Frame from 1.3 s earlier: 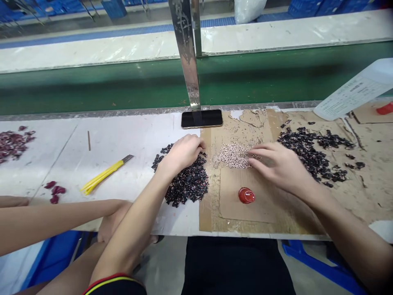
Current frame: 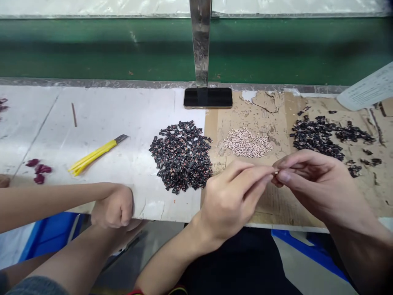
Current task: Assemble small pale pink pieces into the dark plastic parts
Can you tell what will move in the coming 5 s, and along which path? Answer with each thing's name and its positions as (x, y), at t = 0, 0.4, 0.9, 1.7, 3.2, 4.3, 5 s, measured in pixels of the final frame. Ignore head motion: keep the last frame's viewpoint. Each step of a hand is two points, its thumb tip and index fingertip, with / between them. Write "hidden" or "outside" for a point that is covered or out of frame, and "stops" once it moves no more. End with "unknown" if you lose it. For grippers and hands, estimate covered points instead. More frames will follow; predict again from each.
small dark plastic part: hidden hidden hidden (236, 186) (267, 198) hidden hidden
tiny pale pink piece: (276, 172) (273, 181) (269, 188) (266, 192) (270, 197) hidden hidden
left hand: (266, 178)/(279, 173) (266, 185)/(275, 183) (264, 186)/(268, 194) (240, 189)/(238, 184) (273, 195)/(260, 194) (210, 141)/(217, 142) (210, 149)/(210, 145)
right hand: (273, 178)/(279, 167) (271, 189)/(275, 178) (268, 191)/(269, 190) (271, 194)/(269, 194) (269, 200)/(271, 197) unknown

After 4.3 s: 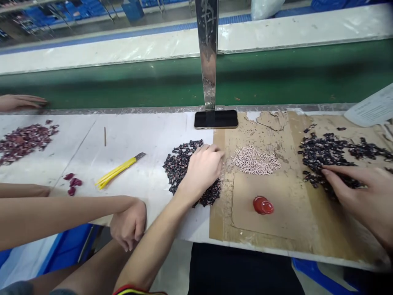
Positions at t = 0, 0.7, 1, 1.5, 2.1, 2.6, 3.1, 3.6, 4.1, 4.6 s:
small dark plastic part: hidden (216, 167) (223, 176) hidden hidden hidden hidden (241, 207) (236, 203) (271, 211)
tiny pale pink piece: hidden hidden hidden (277, 182) (267, 198) (268, 206) (274, 210) (278, 213) (269, 212) (287, 214)
left hand: (217, 158)/(224, 159) (218, 167)/(218, 164) (225, 177)/(227, 172) (259, 193)/(263, 189) (262, 201)/(267, 204) (262, 206)/(269, 210) (264, 215)/(267, 226) (247, 211)/(245, 209) (236, 206)/(240, 201) (271, 212)/(272, 204)

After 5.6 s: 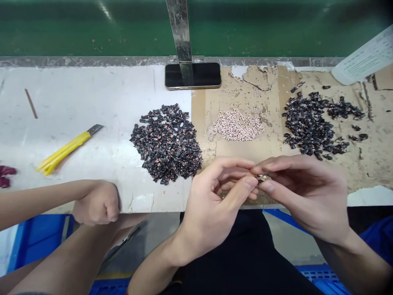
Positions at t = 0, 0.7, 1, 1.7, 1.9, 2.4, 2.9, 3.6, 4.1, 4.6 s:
small dark plastic part: hidden hidden hidden hidden hidden (189, 136) (195, 144) hidden hidden (232, 175)
tiny pale pink piece: hidden hidden hidden hidden hidden hidden hidden (268, 153) (266, 164) (272, 176)
left hand: (258, 177)/(256, 169) (263, 180)/(257, 173) (232, 159)/(228, 140) (186, 130)/(193, 131) (186, 130)/(193, 132) (187, 135)/(190, 134) (199, 143)/(193, 139) (258, 161)/(271, 157) (258, 168)/(266, 170) (240, 181)/(244, 174)
right hand: (257, 185)/(268, 171) (256, 190)/(260, 187) unknown

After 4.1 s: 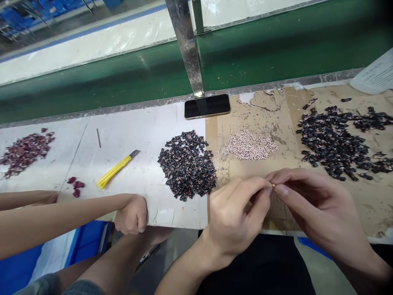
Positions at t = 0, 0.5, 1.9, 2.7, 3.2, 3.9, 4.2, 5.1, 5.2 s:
small dark plastic part: hidden (243, 194) (277, 199) (275, 203) (274, 199) (279, 189) hidden hidden hidden
tiny pale pink piece: (273, 185) (287, 197) (293, 200) (280, 204) (276, 198) hidden hidden hidden hidden
left hand: (266, 189)/(273, 191) (251, 201)/(254, 194) (277, 202)/(276, 195) (277, 207)/(278, 197) (270, 198)/(266, 188) (260, 184)/(254, 163) (210, 153)/(213, 153) (209, 162)/(205, 161) (210, 165)/(204, 165)
right hand: (272, 187)/(272, 186) (287, 200)/(287, 202) (291, 199)/(293, 202) (281, 204)/(282, 207) (269, 203)/(281, 189) (279, 195)/(285, 191) (327, 147)/(324, 150) (249, 147)/(239, 150) (249, 146)/(240, 149)

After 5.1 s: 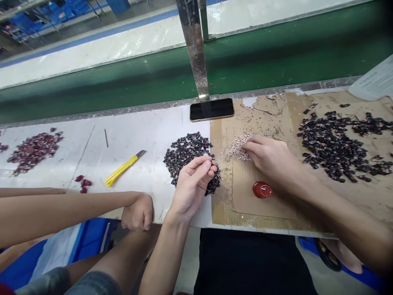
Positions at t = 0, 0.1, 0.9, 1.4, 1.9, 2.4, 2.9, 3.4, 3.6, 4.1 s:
small dark plastic part: (212, 161) (214, 165) hidden hidden hidden (242, 186) (234, 184) (268, 193) (278, 196) (281, 199)
tiny pale pink piece: hidden hidden (272, 169) (271, 177) (273, 186) (280, 195) (271, 195) (290, 195) (289, 196) (284, 199)
left hand: (217, 161)/(211, 160) (218, 164)/(211, 164) (265, 177)/(271, 173) (264, 181)/(270, 182) (267, 189)/(272, 191) (247, 190)/(245, 183) (236, 188)/(237, 181) (268, 196)/(266, 188) (276, 199)/(274, 189) (277, 201)/(275, 193)
right hand: (253, 149)/(243, 152) (252, 147)/(244, 151) (272, 173)/(276, 161) (270, 185)/(278, 173) (272, 189)/(271, 185) (284, 199)/(282, 197) (275, 197)/(272, 195) (289, 196)/(287, 197) (289, 198)/(286, 198) (283, 199)/(282, 200)

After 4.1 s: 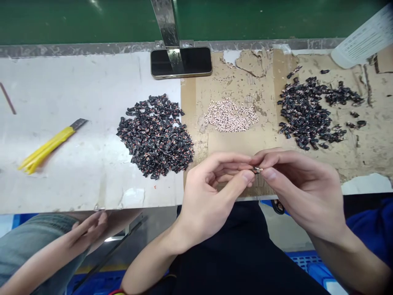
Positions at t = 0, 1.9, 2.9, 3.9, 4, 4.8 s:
left hand: (252, 173)/(251, 164) (168, 115)/(176, 118) (159, 106)/(170, 102) (233, 148)/(249, 140) (232, 148)/(247, 143) (236, 161)/(243, 163)
right hand: (259, 170)/(259, 171) (279, 112)/(274, 112) (221, 114)/(215, 121) (238, 150)/(246, 137) (239, 150)/(244, 138) (244, 160)/(245, 162)

